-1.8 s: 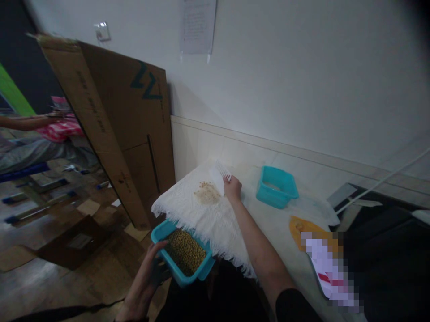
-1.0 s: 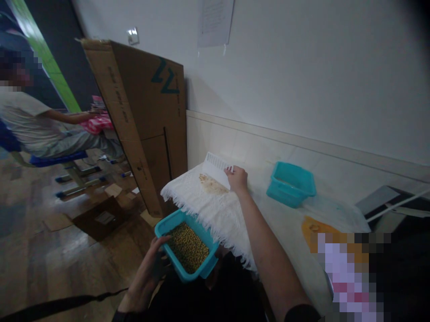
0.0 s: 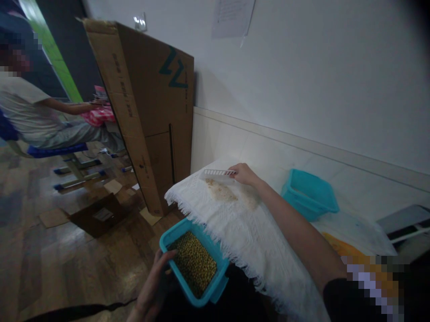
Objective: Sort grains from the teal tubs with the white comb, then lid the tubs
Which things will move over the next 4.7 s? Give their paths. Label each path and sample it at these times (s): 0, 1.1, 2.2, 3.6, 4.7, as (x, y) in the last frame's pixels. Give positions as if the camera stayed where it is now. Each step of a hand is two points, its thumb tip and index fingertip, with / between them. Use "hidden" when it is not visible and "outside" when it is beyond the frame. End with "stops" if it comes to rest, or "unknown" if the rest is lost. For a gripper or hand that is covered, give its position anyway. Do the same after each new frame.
white plastic comb: (218, 175) (239, 180) (226, 185) (251, 206) (251, 221)
right hand: (231, 177)/(226, 178) (244, 188)/(243, 182) (237, 190)/(234, 193) (262, 217)/(258, 216) (263, 237)/(260, 239)

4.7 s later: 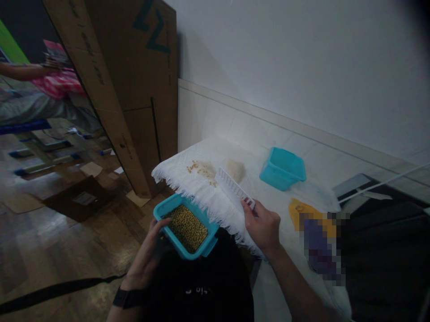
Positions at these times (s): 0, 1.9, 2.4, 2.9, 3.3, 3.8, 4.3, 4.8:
white plastic comb: (233, 190) (238, 189) (234, 190) (229, 188) (228, 187) (225, 190) (219, 196) (231, 181)
right hand: (242, 201)/(240, 204) (252, 195)/(253, 205) (249, 196)/(249, 207) (242, 195)/(244, 205) (241, 194)/(242, 203) (237, 197)/(237, 204) (233, 203)/(230, 207) (243, 188)/(243, 197)

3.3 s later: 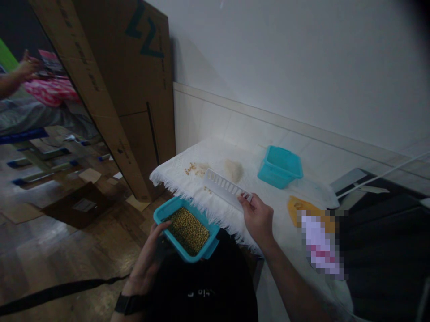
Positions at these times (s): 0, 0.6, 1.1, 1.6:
white plastic comb: (225, 188) (222, 191) (217, 197) (229, 181)
right hand: (239, 194)/(240, 203) (235, 197)/(235, 204) (231, 204)/(228, 208) (240, 188)/(241, 197)

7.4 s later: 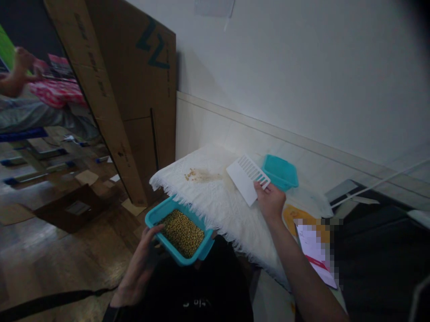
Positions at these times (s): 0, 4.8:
white plastic comb: (247, 177) (202, 178)
right hand: (253, 181)/(253, 185) (214, 180)/(219, 188)

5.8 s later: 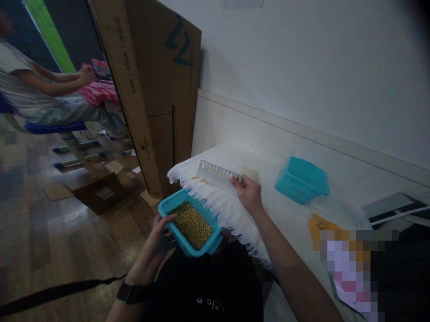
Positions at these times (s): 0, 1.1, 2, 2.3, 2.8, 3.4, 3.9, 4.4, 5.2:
white plastic comb: (218, 175) (223, 178) (217, 176) (212, 177) (211, 176) (206, 176) (203, 178) (214, 175) (210, 172)
right hand: (229, 177)/(234, 187) (232, 178)/(234, 181) (225, 179)/(225, 185) (220, 183)/(220, 190) (216, 183)/(218, 192) (213, 185)/(214, 195) (212, 185)/(213, 195) (222, 181)/(222, 190) (216, 178)/(217, 186)

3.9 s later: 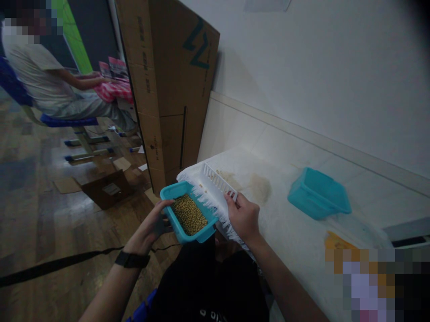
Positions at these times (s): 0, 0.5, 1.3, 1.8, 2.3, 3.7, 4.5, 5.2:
teal tub of yellow-green beans: (189, 213) (190, 215) (193, 217) (192, 217) (192, 216) hidden (196, 219) (197, 220)
white plastic comb: (217, 185) (228, 183) (224, 180) (221, 180) (220, 181) (212, 185) (230, 188) (228, 188)
right hand: (226, 194)/(226, 204) (237, 191)/(236, 200) (230, 186)/(230, 195) (227, 186)/(226, 196) (227, 186)/(225, 197) (222, 194)/(218, 201) (243, 195)/(242, 203) (240, 196)/(241, 206)

